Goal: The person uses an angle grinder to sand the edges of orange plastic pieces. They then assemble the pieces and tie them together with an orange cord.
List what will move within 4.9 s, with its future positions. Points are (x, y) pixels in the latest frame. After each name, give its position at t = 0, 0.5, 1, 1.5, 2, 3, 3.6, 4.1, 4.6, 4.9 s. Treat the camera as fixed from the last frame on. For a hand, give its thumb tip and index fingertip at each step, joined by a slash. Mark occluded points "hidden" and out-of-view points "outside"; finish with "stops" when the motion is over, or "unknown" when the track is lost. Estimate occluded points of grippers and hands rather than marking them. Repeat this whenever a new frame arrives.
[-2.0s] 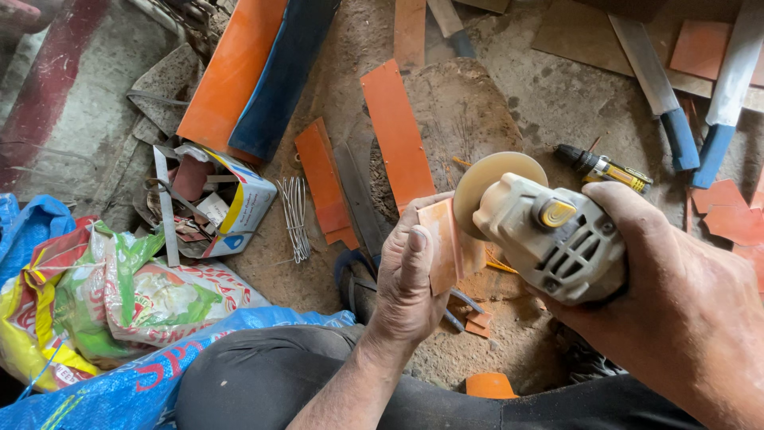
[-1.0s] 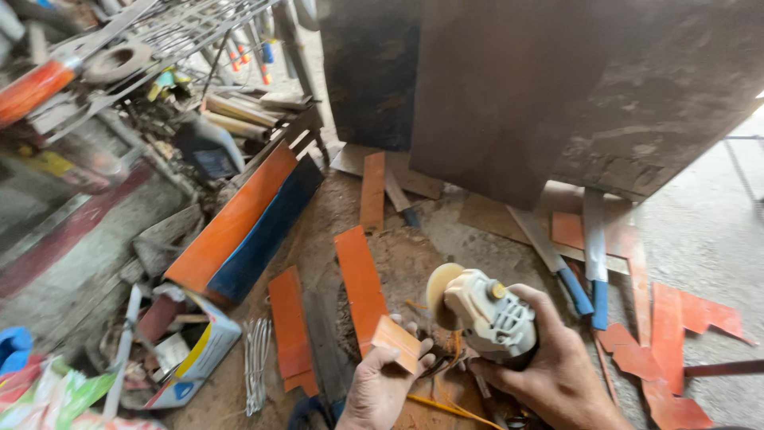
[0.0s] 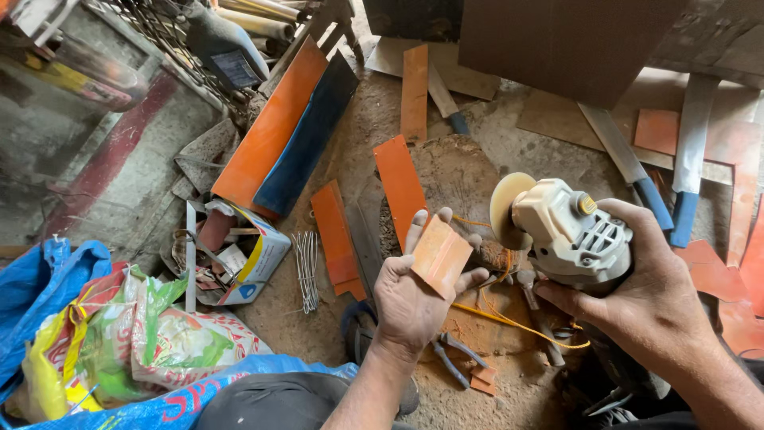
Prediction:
angle grinder: (571, 235) (569, 239) (568, 245) (538, 281) (517, 296) (510, 300) stops
small grooved orange plastic piece: (439, 256) (426, 260) (428, 255) (409, 255) stops
left hand: (409, 255)/(425, 216) (397, 234)/(432, 226) (388, 238)/(417, 221) (367, 248)/(399, 215) (370, 249)/(401, 214) (372, 255)/(400, 217) stops
right hand: (538, 292)/(582, 207) (543, 299)/(588, 210) (539, 304)/(593, 215) (526, 332)/(565, 240) (521, 348)/(543, 249) (521, 350)/(542, 254) stops

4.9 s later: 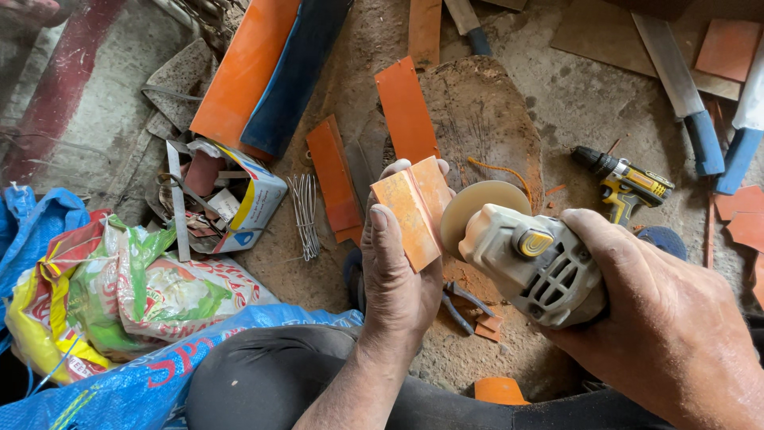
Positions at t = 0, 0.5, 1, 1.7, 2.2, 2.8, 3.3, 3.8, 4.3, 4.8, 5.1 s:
small grooved orange plastic piece: (415, 214) (423, 218) (425, 216) (423, 217) (421, 215) (429, 219) (430, 219) (431, 220) (432, 219) (424, 217) (425, 217)
left hand: (370, 215)/(406, 166) (383, 216)/(414, 170) (387, 218)/(417, 172) (384, 217)/(415, 171) (384, 214)/(412, 170) (391, 218)/(422, 176) (397, 219)/(425, 175) (395, 220)/(424, 174) (396, 218)/(425, 174) (386, 215)/(418, 173) (385, 217)/(418, 172)

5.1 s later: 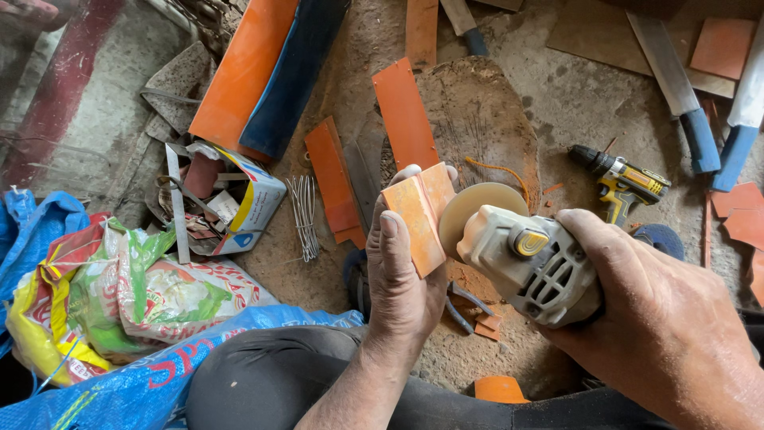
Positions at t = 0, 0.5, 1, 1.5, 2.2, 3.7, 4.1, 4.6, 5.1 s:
angle grinder: (529, 263) (537, 254) (540, 249) (540, 249) (547, 244) (541, 249) (547, 244) (549, 244) (557, 241)
small grooved orange plastic piece: (421, 219) (429, 222) (434, 223) (438, 225) (444, 225) (437, 222) (442, 226) (448, 232) (452, 236)
left hand: (381, 218)/(414, 173) (391, 223)/(426, 179) (397, 222)/(429, 179) (401, 222)/(434, 179) (409, 226)/(442, 182) (399, 219)/(434, 177) (406, 225)/(438, 181) (415, 230)/(446, 188) (418, 235)/(449, 190)
right hand: (536, 310)/(572, 207) (537, 308)/(579, 202) (536, 307)/(585, 201) (537, 311)/(581, 209) (535, 305)/(596, 192) (538, 307)/(585, 201) (536, 305)/(596, 191) (538, 307)/(597, 192) (542, 302)/(607, 190)

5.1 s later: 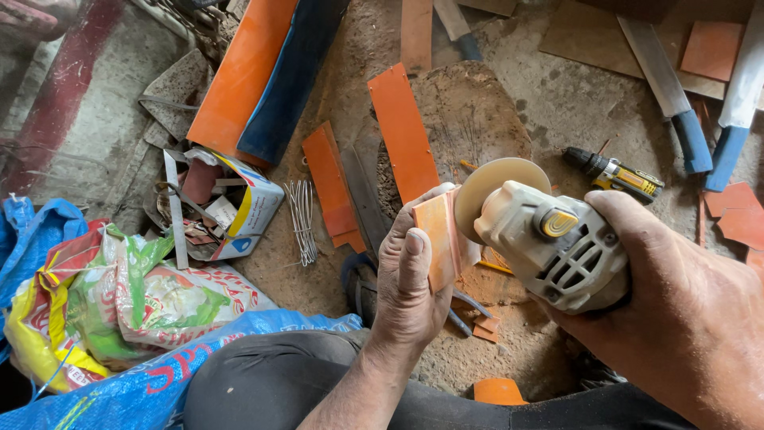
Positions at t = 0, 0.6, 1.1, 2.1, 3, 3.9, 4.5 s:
angle grinder: (552, 242) (552, 243) (560, 239) (566, 238) (568, 236) (577, 236) (533, 253)
small grooved orange plastic piece: (448, 239) (450, 242) (454, 245) (458, 248) (456, 246) (440, 233) (434, 230)
left hand: (414, 238)/(444, 193) (418, 242)/(450, 197) (423, 245)/(459, 200) (425, 251)/(466, 204) (423, 245)/(459, 201) (382, 218)/(438, 190) (394, 230)/(435, 185)
right hand: (539, 304)/(598, 191) (536, 303)/(597, 190) (547, 298)/(606, 192) (552, 295)/(616, 187) (551, 298)/(615, 187) (551, 284)/(622, 180) (533, 314)/(576, 203)

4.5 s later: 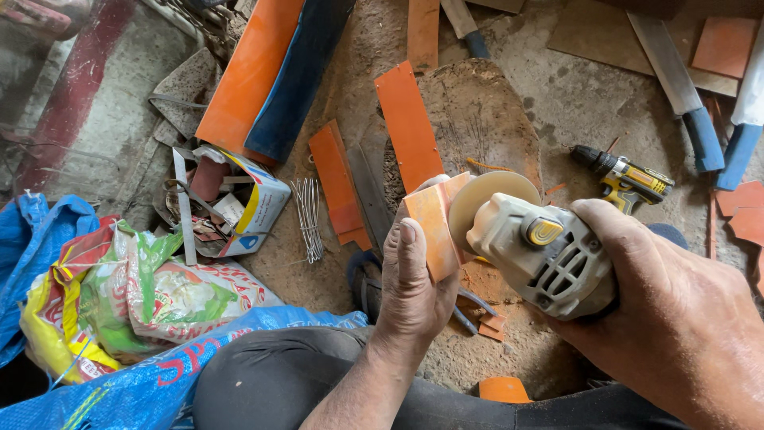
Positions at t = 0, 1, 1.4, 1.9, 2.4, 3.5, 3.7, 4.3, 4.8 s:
angle grinder: (541, 251) (544, 252) (537, 256) (533, 257) (534, 258) (606, 210) (620, 200) (635, 201) (645, 217)
small grooved orange plastic piece: (442, 227) (435, 223) (431, 221) (426, 218) (422, 217) (419, 222) (417, 224) (461, 239) (563, 293)
left hand: (401, 226)/(442, 182) (397, 229)/(432, 180) (394, 227)/(427, 181) (385, 229)/(420, 180) (382, 226)/(423, 176) (356, 215)/(426, 178) (354, 217)/(421, 179) (440, 222)/(470, 192) (613, 340)/(621, 279)
right hand: (540, 312)/(584, 200) (540, 308)/(587, 203) (542, 313)/(582, 205) (539, 311)/(576, 204) (542, 316)/(578, 204) (584, 276)/(646, 174) (591, 266)/(648, 161) (629, 207)/(623, 163) (706, 179)/(643, 143)

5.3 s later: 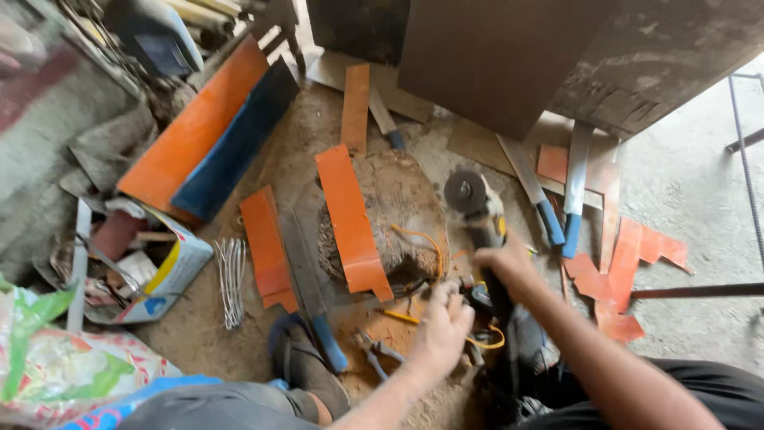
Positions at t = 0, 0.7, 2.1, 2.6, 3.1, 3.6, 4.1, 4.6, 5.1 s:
angle grinder: (485, 239) (497, 210) (503, 205) stops
small grooved orange plastic piece: (459, 318) (428, 305) (344, 257) (324, 267) (336, 261) (433, 283) (412, 291) (372, 267) (355, 265)
long notched orange plastic piece: (351, 222) (351, 222) (351, 222) (352, 210) (376, 199) (382, 242) (367, 281) (366, 282) (371, 320)
left hand: (471, 304)/(461, 283) (429, 295)/(426, 292) (324, 258)/(321, 254) (312, 258)/(314, 253) (343, 273)/(340, 264) (432, 317)/(451, 285) (411, 327)/(419, 253) (397, 290)/(362, 247) (357, 264)/(341, 252)
right hand: (471, 255)/(480, 231) (498, 229)/(504, 205) (403, 258)/(413, 250) (388, 263)/(389, 266) (442, 270)/(434, 263) (492, 261)/(472, 254) (469, 274)/(450, 271) (473, 222)/(460, 242) (440, 264)/(453, 261)

